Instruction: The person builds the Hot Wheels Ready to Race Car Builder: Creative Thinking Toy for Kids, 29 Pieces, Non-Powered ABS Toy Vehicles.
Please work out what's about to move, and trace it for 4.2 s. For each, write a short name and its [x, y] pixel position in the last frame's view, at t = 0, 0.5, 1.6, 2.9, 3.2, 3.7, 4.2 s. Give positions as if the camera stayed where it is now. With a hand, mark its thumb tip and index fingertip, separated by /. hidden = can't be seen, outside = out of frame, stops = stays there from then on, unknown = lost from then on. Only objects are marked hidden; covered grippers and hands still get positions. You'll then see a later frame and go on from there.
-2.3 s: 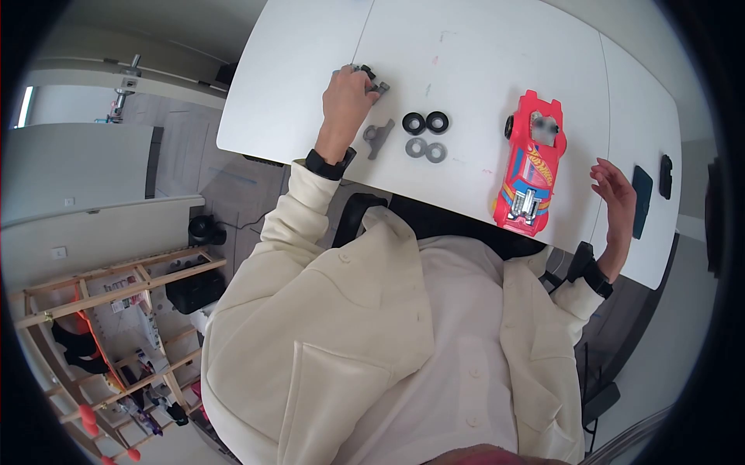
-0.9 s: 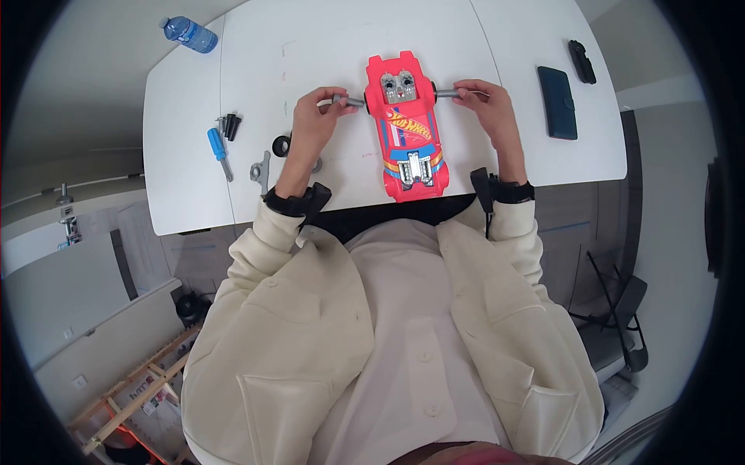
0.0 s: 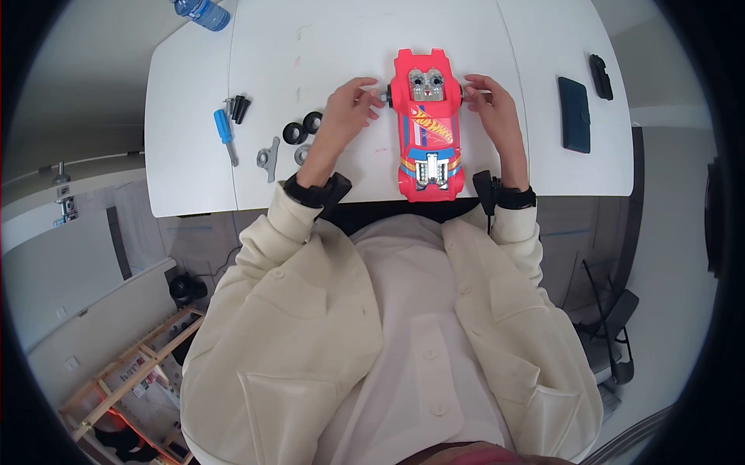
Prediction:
left hand: [373, 96]/[371, 74] [378, 98]/[381, 74] [374, 95]/[375, 69] [386, 96]/[391, 74] [385, 95]/[385, 78] [355, 96]/[354, 79] [223, 118]/[221, 102]
right hand: [471, 80]/[466, 76] [465, 85]/[458, 82] [463, 100]/[460, 88] [463, 98]/[458, 86] [465, 99]/[458, 86] [461, 101]/[468, 79] [448, 141]/[463, 101]

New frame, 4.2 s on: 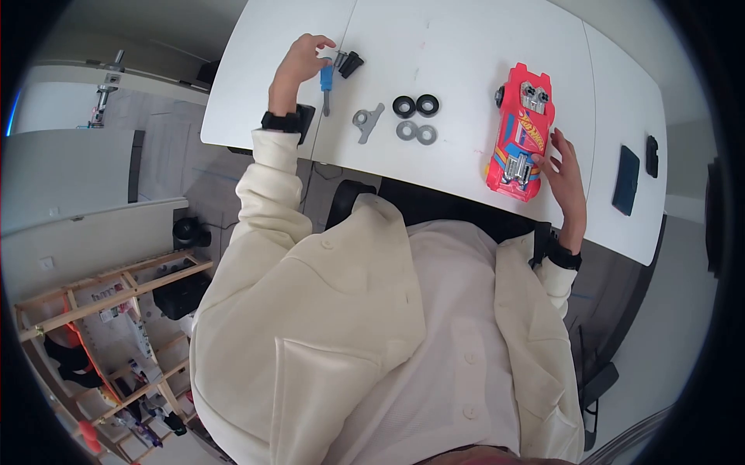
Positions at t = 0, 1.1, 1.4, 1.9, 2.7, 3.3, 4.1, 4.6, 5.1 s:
black toy tire: [404, 107] [404, 107] [404, 107] [404, 107] [404, 107] [407, 97] [505, 130] [463, 149] [485, 156]
black toy tire: [427, 105] [427, 105] [427, 105] [427, 105] [427, 105] [427, 105] [520, 142] [554, 179] [543, 177]
short wide-headed gray screw: [339, 57] [331, 56] [330, 56] [350, 76] stops
left hand: [329, 59]/[332, 43] [332, 54]/[326, 41] [341, 60]/[336, 46] [418, 99]/[428, 82] [419, 130]/[417, 115] [407, 107]/[418, 83] [523, 153]/[537, 98] [465, 160]/[481, 139] [491, 169]/[496, 147]
right hand: [535, 151]/[553, 124] [573, 154]/[573, 145] [569, 158]/[571, 146] [547, 190]/[546, 177] [541, 175]/[543, 160] [541, 176]/[543, 160] [526, 157]/[525, 131] [550, 189]/[559, 181] [537, 185]/[544, 172]

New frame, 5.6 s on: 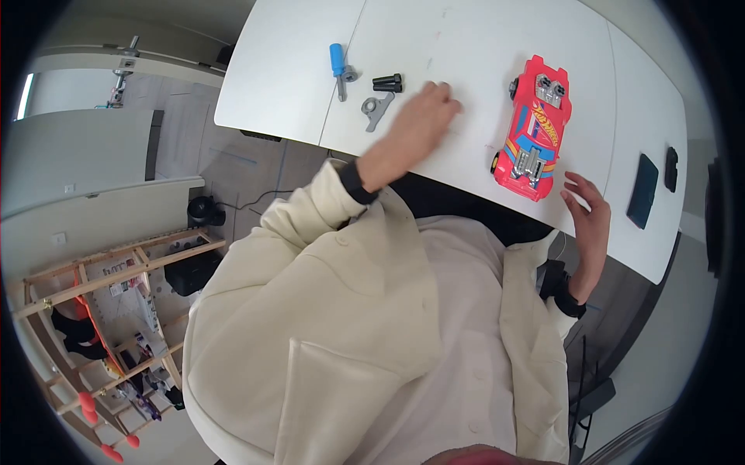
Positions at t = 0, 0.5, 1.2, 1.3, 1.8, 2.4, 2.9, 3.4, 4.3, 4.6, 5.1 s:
gray wheel rim ring: hidden hidden [516, 160] [507, 150] [471, 142] [488, 157] [490, 159] [492, 162] [467, 156] stops
gray wheel rim ring: [437, 126] [437, 126] [533, 173] [551, 176] [546, 187] [543, 187] [544, 188] hidden hidden hidden hidden
black bolt: [387, 79] [387, 79] [387, 79] [387, 79] [387, 79] [387, 79] [387, 79] [387, 79] [417, 73] [450, 81] hidden
black bolt: [388, 87] [388, 87] [388, 87] [388, 87] [388, 87] [388, 87] [388, 87] [388, 87] [420, 79] hidden hidden
left hand: [443, 126]/[455, 108] [410, 116]/[421, 106] [528, 189]/[543, 165] [514, 162]/[531, 144] [482, 152]/[485, 133] [486, 166]/[494, 147] [488, 168]/[500, 149] [489, 166]/[496, 150] [418, 80]/[427, 68] [447, 90]/[460, 83] [469, 171]/[461, 146]
right hand: [565, 188]/[568, 171] [563, 184]/[560, 168] [548, 192]/[549, 176] [561, 191]/[565, 179] [554, 200]/[561, 177] [551, 198]/[554, 177] [549, 198]/[553, 178] [549, 198]/[553, 178] [573, 188]/[577, 174] [555, 180]/[557, 167] [551, 184]/[550, 172]

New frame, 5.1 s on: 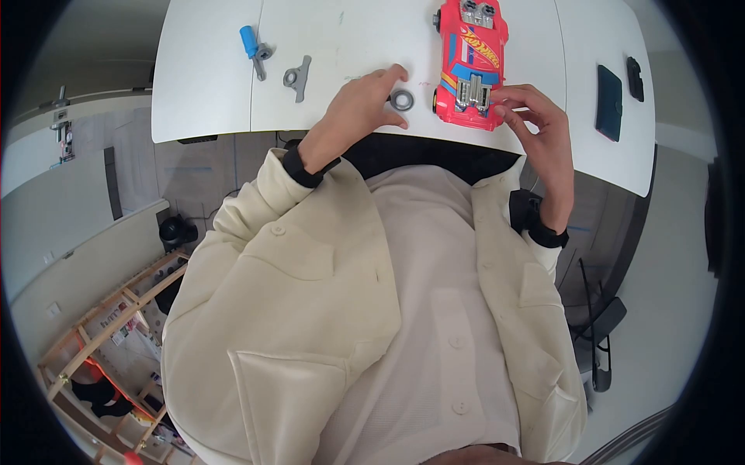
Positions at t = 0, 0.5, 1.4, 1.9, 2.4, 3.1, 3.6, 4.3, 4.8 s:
gray wheel rim ring: [402, 100] [413, 97] [435, 97] [435, 101] [439, 102] stops
black bolt: hidden hidden [410, 98] [406, 89] [406, 89] [407, 89] [424, 96] [435, 105] [435, 105]
left hand: [407, 115]/[391, 90] [414, 97]/[422, 87] [427, 99]/[436, 83] [430, 100]/[432, 79] [473, 98]/[516, 42] [409, 78]/[412, 69] [419, 90]/[419, 82] [423, 91]/[424, 75] [428, 103]/[430, 82]
right hand: [500, 106]/[495, 93] [486, 97]/[479, 82] [508, 118]/[505, 98] [514, 118]/[512, 99] [484, 96]/[485, 82] [539, 120]/[536, 106] [520, 118]/[516, 106] [529, 111]/[522, 106] [526, 112]/[520, 108]

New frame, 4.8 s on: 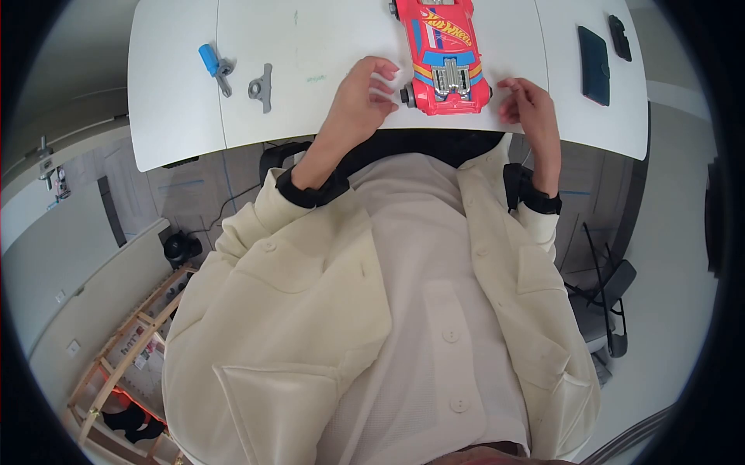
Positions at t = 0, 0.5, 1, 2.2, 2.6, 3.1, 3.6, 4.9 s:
red toy car body with yellow underside: [442, 37] [444, 38] [447, 36] [446, 36] [443, 35] [444, 35] [444, 36] [406, 22]
black bolt: [404, 95] [409, 94] [410, 88] [409, 91] [406, 90] [406, 90] [408, 89] [448, 90]
left hand: [396, 94]/[395, 71] [409, 100]/[408, 83] [411, 97]/[413, 74] [400, 98]/[405, 66] [395, 102]/[403, 64] [399, 96]/[409, 61] [402, 86]/[409, 59] [410, 110]/[424, 71]
right hand: [504, 87]/[498, 83] [493, 89]/[487, 80] [494, 86]/[488, 81] [499, 85]/[492, 81] [494, 94]/[487, 81] [490, 90]/[485, 81] [491, 95]/[488, 85] [450, 95]/[468, 23]

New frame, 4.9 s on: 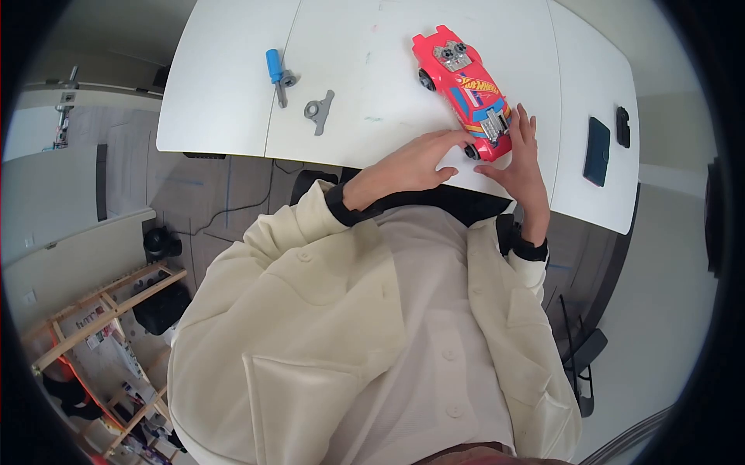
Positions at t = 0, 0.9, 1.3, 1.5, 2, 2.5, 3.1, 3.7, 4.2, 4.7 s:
red toy car body with yellow underside: [464, 93] [455, 108] [449, 103] [440, 104] [446, 103] stops
short wide-headed gray screw: [289, 79] [289, 79] [289, 79] [290, 79] [292, 78] hidden hidden [461, 85] [526, 129] [510, 128]
gray bumper piece with ring: [319, 112] [319, 112] [319, 112] [319, 112] [319, 112] [320, 106] [413, 114] [500, 131] [506, 139] [506, 139]
left hand: [453, 167]/[472, 138] [436, 123]/[458, 77] [427, 103]/[438, 66] [310, 64]/[313, 50] [306, 74]/[311, 65] [330, 126]/[325, 92] [477, 151]/[488, 115] [459, 92]/[483, 72] [476, 123]/[515, 78] [440, 125]/[460, 72]
right hand: [482, 162]/[511, 106] [524, 110]/[492, 118] [495, 120]/[504, 114] [497, 123]/[506, 115] [516, 124]/[522, 113] [518, 136]/[518, 127] [479, 132]/[478, 126] [515, 131]/[520, 122] [523, 133]/[527, 113] [509, 137]/[507, 113]

